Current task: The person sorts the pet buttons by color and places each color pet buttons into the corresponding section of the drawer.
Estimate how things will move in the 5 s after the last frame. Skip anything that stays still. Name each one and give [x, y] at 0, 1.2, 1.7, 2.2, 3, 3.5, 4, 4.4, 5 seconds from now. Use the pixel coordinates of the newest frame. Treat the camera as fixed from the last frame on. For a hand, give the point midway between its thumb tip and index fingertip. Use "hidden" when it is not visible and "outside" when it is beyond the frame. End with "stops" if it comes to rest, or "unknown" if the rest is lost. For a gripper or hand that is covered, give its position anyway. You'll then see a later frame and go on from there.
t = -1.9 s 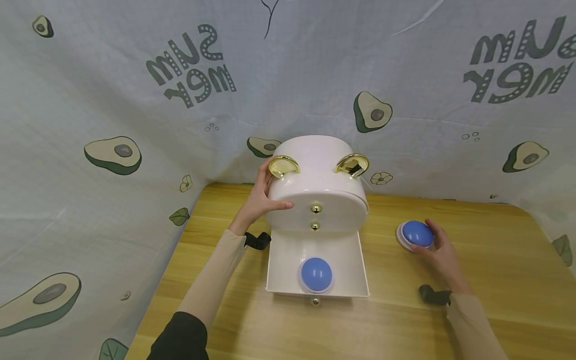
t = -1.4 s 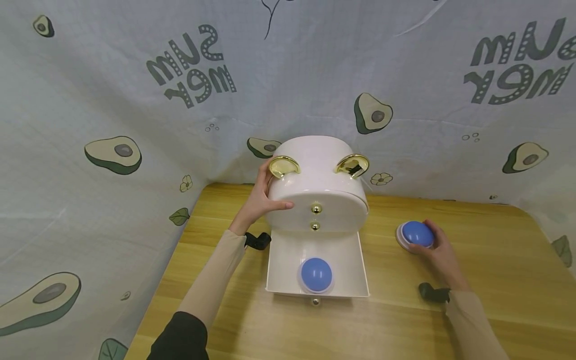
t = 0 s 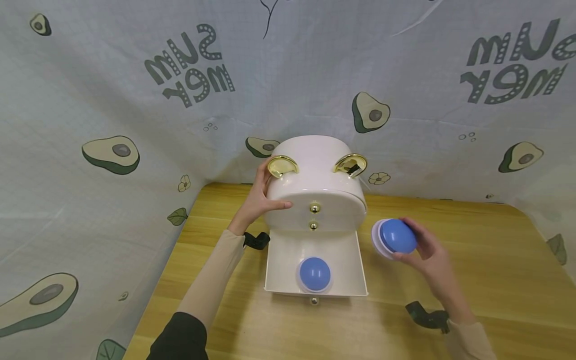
blue pet button: [395, 238] [359, 259] [350, 262] [345, 263] [338, 275] stops
right hand: [411, 238] [370, 259] [360, 264] [354, 265] [345, 264] [345, 262] [365, 254] [374, 266] [356, 301]

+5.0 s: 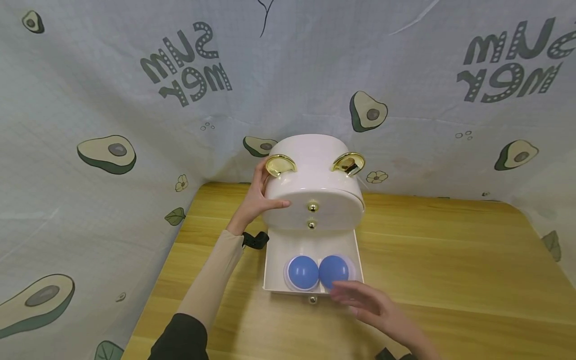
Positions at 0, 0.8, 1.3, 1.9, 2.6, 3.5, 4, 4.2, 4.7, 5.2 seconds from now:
white drawer with gold knob: [313, 263] [313, 263] [313, 263] [313, 263] [310, 257] [310, 249] [310, 246] [311, 244] [311, 239] [311, 236]
right hand: [354, 300] [328, 323] [323, 316] [323, 311] [320, 298] [317, 277] [317, 271] [318, 265] [317, 252] [316, 247]

